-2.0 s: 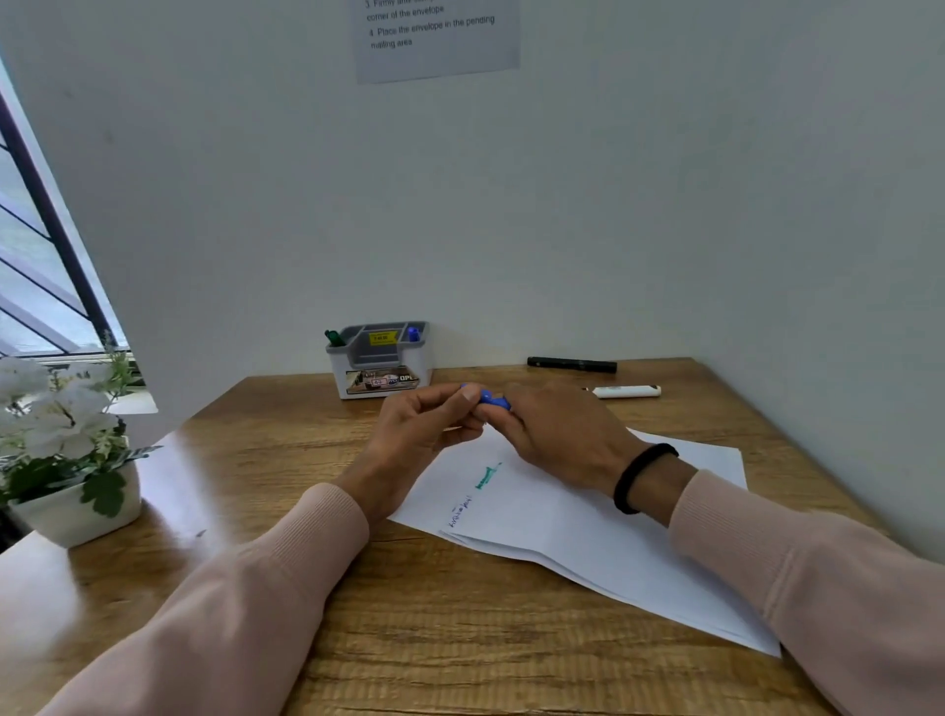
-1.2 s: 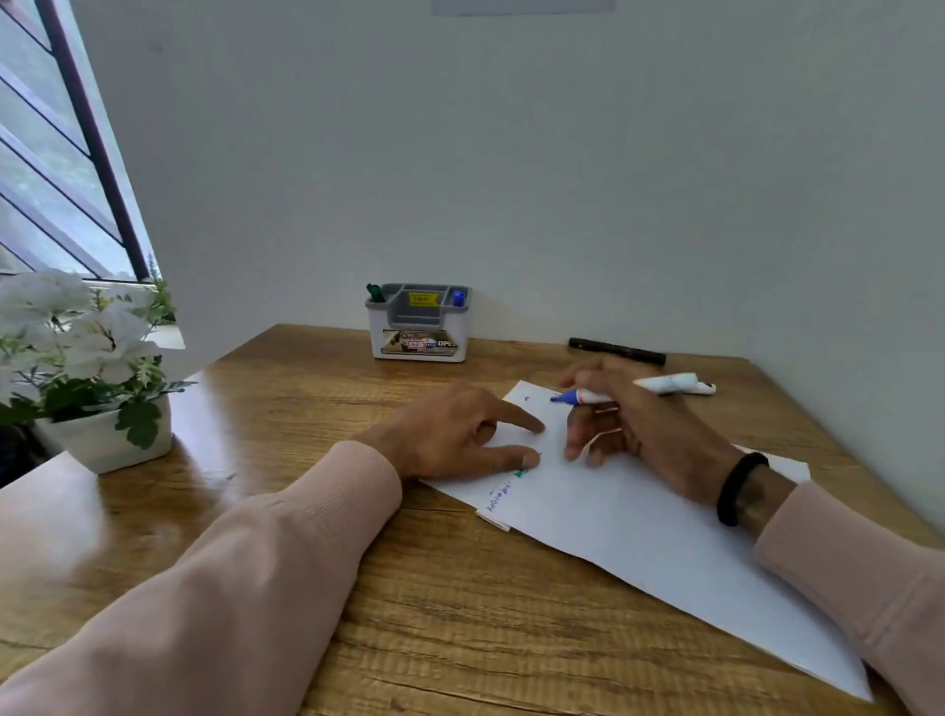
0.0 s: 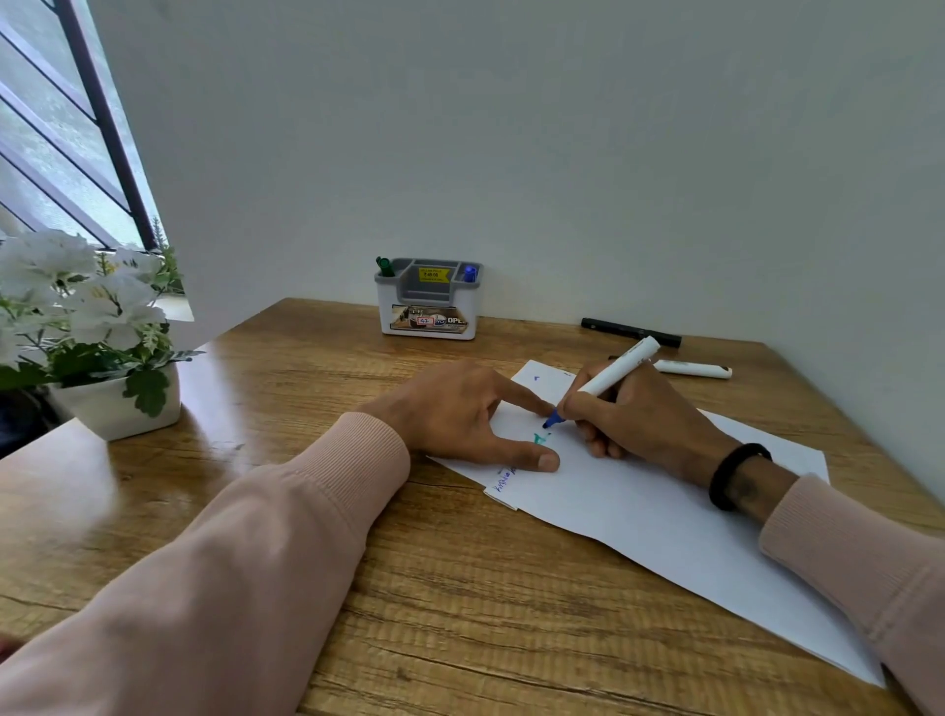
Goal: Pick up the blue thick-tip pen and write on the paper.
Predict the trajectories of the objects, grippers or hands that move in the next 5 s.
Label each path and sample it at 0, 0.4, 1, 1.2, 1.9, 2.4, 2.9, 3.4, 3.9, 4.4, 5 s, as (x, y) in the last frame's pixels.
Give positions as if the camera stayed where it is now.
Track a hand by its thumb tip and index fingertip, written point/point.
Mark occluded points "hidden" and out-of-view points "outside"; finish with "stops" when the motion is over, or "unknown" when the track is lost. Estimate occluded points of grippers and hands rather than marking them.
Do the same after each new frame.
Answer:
white marker with blue tip: (605, 381) (608, 382) (615, 374) (607, 371) (603, 371) (600, 367) (594, 368) (595, 367) (600, 363) (606, 358) (614, 355)
right hand: (557, 400)/(566, 416) (561, 400)/(572, 419) (567, 400)/(564, 406) (566, 397)/(572, 412) (560, 396)/(570, 408) (567, 401)/(562, 400) (560, 399)/(556, 400) (561, 394)/(564, 398) (562, 392)/(569, 387) (565, 384)/(577, 392) (574, 379)/(594, 396)

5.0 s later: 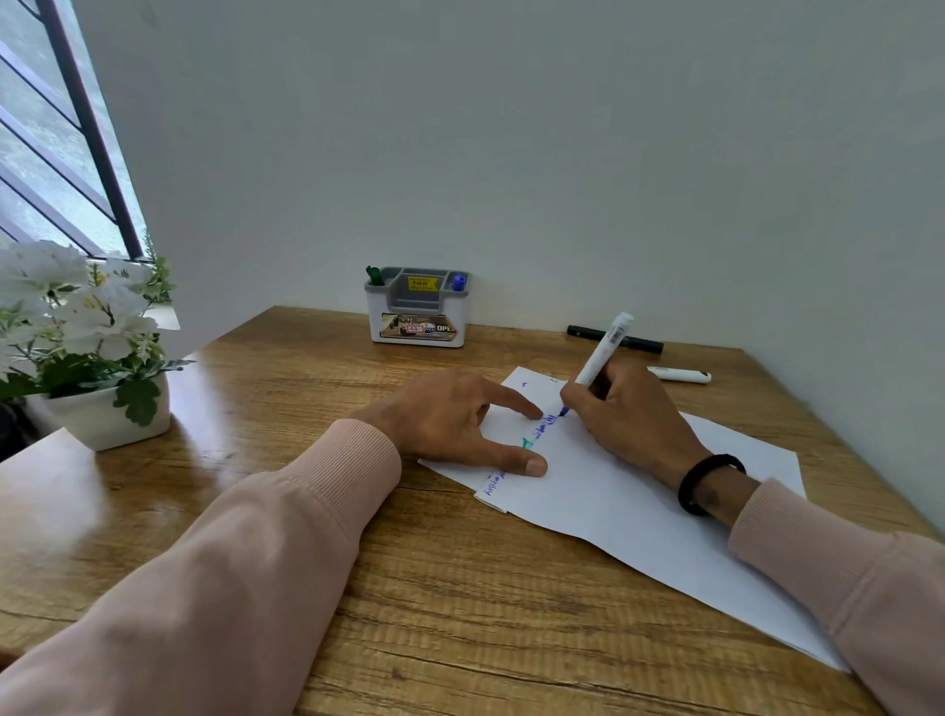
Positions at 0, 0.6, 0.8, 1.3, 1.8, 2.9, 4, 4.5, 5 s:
white marker with blue tip: (598, 362) (629, 347) (587, 375) (511, 445) (508, 438) (512, 430) (425, 250) (425, 259) (426, 261)
blue marker cap: hidden (425, 400) (419, 393) (428, 384) (433, 383) (463, 384) (405, 261) (411, 256) (412, 244)
left hand: (541, 450)/(541, 405) (457, 269)/(503, 329) (376, 272)/(464, 313) (344, 287)/(454, 305) (345, 292)/(463, 304) (465, 279)/(541, 367) (406, 269)/(403, 242) (411, 271)/(416, 236) (409, 250)/(413, 228)
right hand: (560, 385)/(579, 402) (589, 336)/(573, 349) (541, 362)/(540, 370) (499, 459)/(467, 413) (497, 452)/(467, 404) (494, 431)/(471, 410) (525, 394)/(542, 364) (529, 380)/(554, 344) (531, 380)/(553, 346)

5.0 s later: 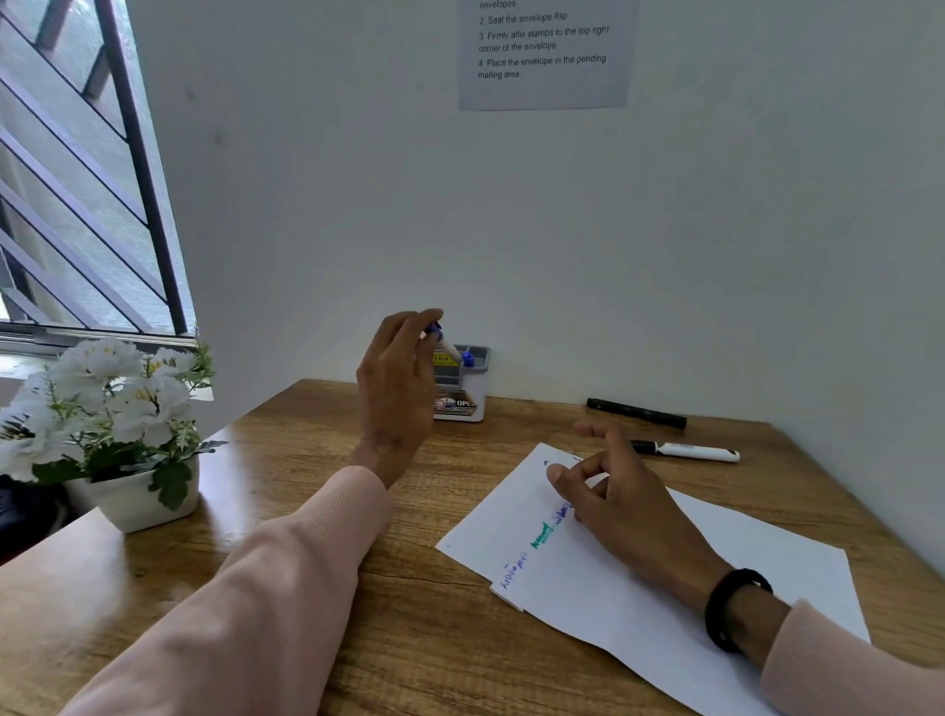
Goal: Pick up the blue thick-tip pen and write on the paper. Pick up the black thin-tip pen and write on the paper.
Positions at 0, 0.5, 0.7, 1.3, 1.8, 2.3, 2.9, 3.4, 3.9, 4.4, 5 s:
white marker with blue tip: (447, 345) (466, 356) (470, 347) (475, 366) stops
blue marker cap: (434, 329) (460, 343) (457, 331) (476, 355) stops
white marker with thin black tip: (685, 450) (685, 450) (685, 450) (685, 450) (671, 453) (600, 443) (595, 459) (594, 451) (614, 445) (642, 487) (658, 459)
black cap of thin marker: (642, 446) (642, 446) (642, 446) (642, 449) (641, 450) (576, 433) (575, 447) (573, 436) (471, 446) (526, 476) hidden
left hand: (431, 334)/(435, 315) (447, 348)/(458, 330) (445, 333)/(454, 315) (515, 391)/(525, 375) (555, 443)/(568, 422) (566, 425)/(578, 438) (561, 431)/(571, 453) (557, 424)/(573, 438) (487, 420)/(498, 419) (552, 469)/(572, 468) (568, 502)/(578, 491)
right hand: (551, 462)/(572, 426) (551, 462)/(571, 428) (550, 460)/(569, 427) (593, 439)/(593, 431) (665, 455)/(658, 444) (579, 444)/(581, 438) (572, 448)/(576, 459) (575, 445)/(582, 461) (605, 426)/(606, 437) (613, 434)/(603, 428) (603, 443)/(590, 455)

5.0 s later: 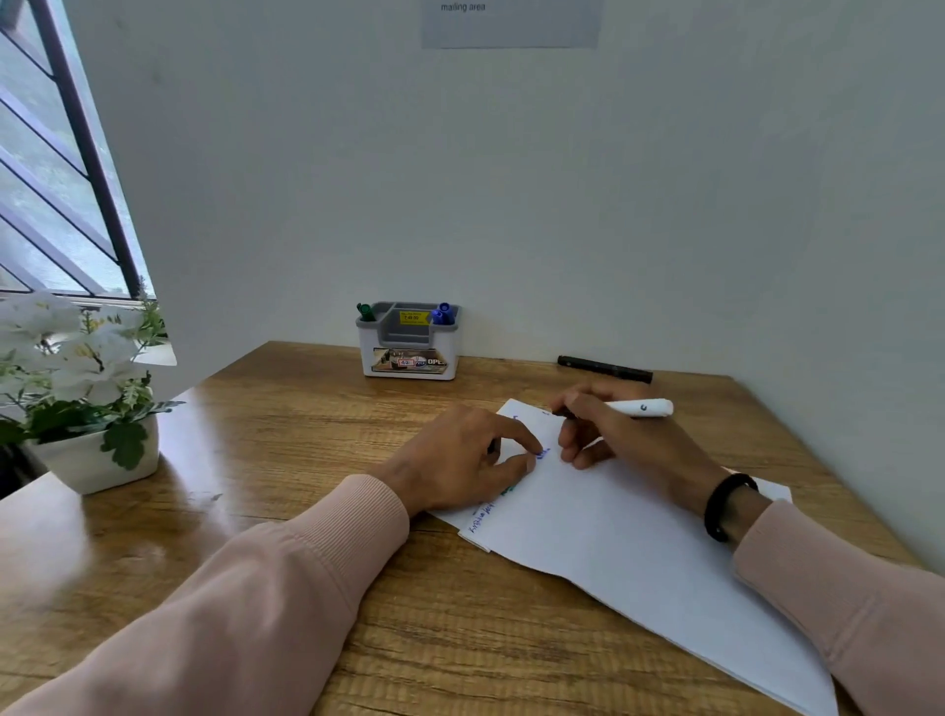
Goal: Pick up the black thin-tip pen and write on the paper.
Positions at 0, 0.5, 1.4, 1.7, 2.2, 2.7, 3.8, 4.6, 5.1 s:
white marker with thin black tip: (619, 409) (597, 396) (598, 395) (601, 394) (602, 393) (603, 394) (542, 436) (538, 466) (538, 414)
black cap of thin marker: hidden hidden hidden hidden hidden hidden (471, 381) (489, 401) (492, 379)
left hand: (532, 452)/(544, 442) (535, 454)/(537, 434) (535, 449)/(540, 428) (535, 450)/(539, 427) (534, 451)/(538, 428) (535, 451)/(539, 427) (474, 363)/(500, 351) (481, 378)/(518, 382) (477, 357)/(508, 356)
right hand: (567, 396)/(555, 408) (559, 422)/(567, 440) (560, 419)/(572, 439) (561, 418)/(574, 436) (562, 419)/(573, 436) (566, 413)/(579, 432) (512, 434)/(497, 399) (511, 441)/(503, 438) (514, 410)/(539, 386)

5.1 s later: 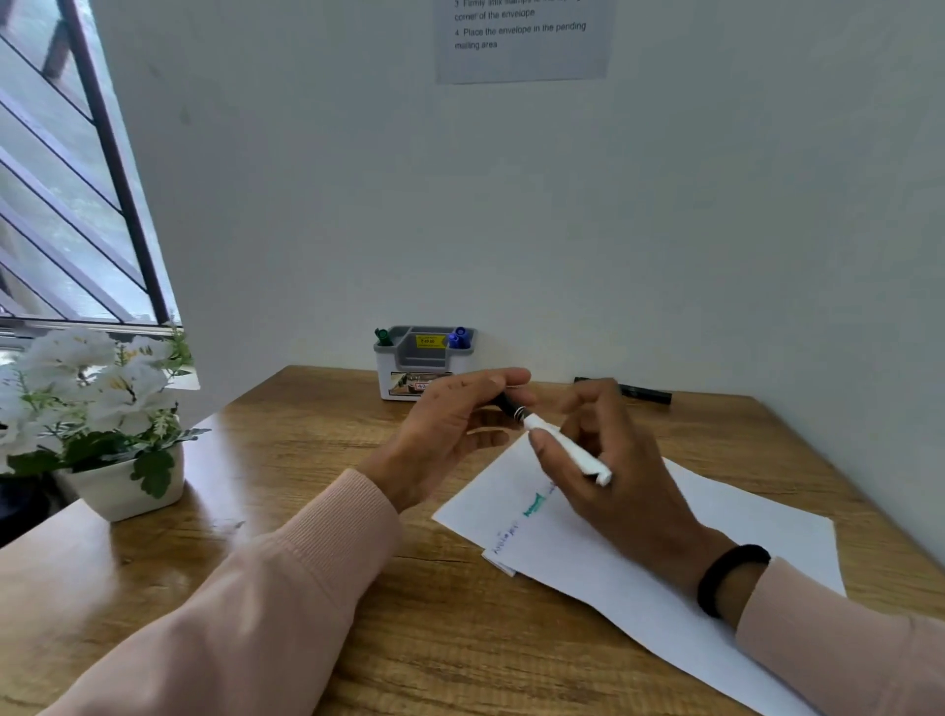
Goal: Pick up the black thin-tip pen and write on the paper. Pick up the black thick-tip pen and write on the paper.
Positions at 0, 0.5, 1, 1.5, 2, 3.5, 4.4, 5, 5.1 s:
white marker with thin black tip: (557, 440) (420, 305) (440, 325) (445, 330) stops
black cap of thin marker: (509, 404) (414, 300) (433, 312) (440, 318) (447, 323) stops
thick black marker: (625, 390) (625, 390) (625, 390) (625, 390) (625, 390) (586, 428) (645, 425) (633, 421) (633, 422)
black cap of thick marker: (586, 382) (586, 382) (586, 382) (586, 382) (586, 382) (567, 422) hidden hidden hidden
left hand: (495, 382)/(525, 381) (423, 311)/(417, 290) (421, 307)/(423, 302) (442, 306)/(447, 312) (541, 415)/(540, 441) (561, 403)/(556, 436) (576, 466)/(582, 449) stops
right hand: (533, 437)/(558, 412) (543, 429)/(575, 393) (546, 431)/(565, 406) (543, 437)/(556, 436) (624, 384)/(625, 375) (570, 422)/(559, 424) (601, 408)/(597, 422) (596, 438)/(606, 449) (598, 437)/(607, 449)

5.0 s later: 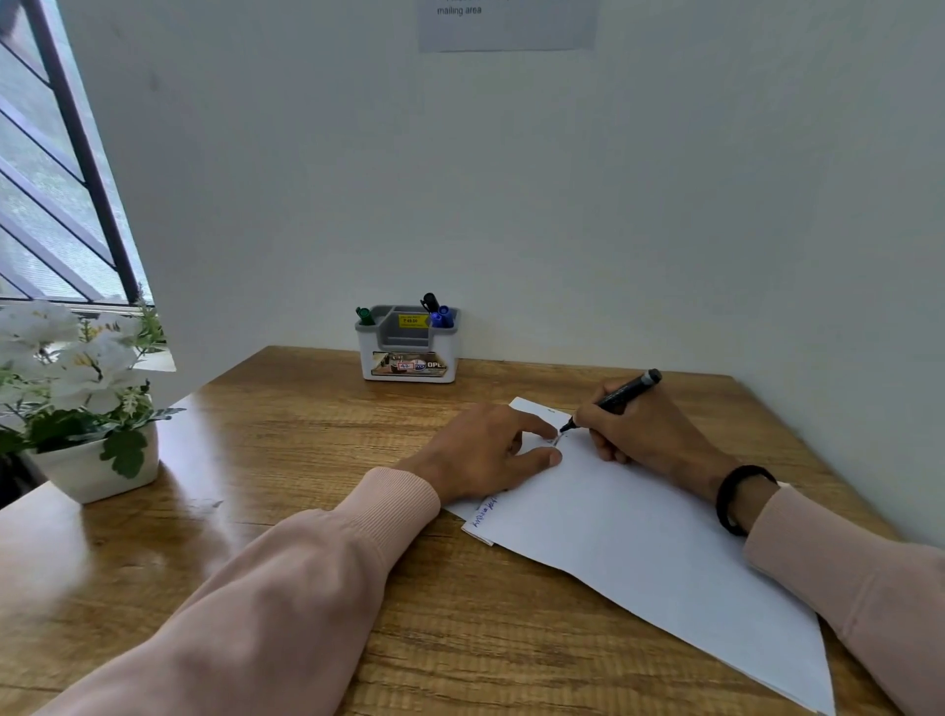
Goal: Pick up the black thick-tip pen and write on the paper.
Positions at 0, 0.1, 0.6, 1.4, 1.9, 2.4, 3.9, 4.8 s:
thick black marker: (614, 399) (614, 399) (619, 397) (622, 396) (635, 391) (624, 395) (558, 432) (536, 436)
left hand: (559, 445)/(559, 424) (559, 444)/(559, 425) (558, 444)/(560, 424) (538, 432)/(549, 416) (540, 432)/(549, 416) (540, 433)/(548, 418) (449, 300)/(524, 334) (437, 289)/(498, 304)
right hand: (578, 415)/(588, 427) (580, 415)/(589, 427) (583, 410)/(594, 425) (585, 411)/(594, 425) (595, 400)/(606, 418) (590, 404)/(597, 423) (537, 411)/(511, 393) (521, 422)/(496, 392)

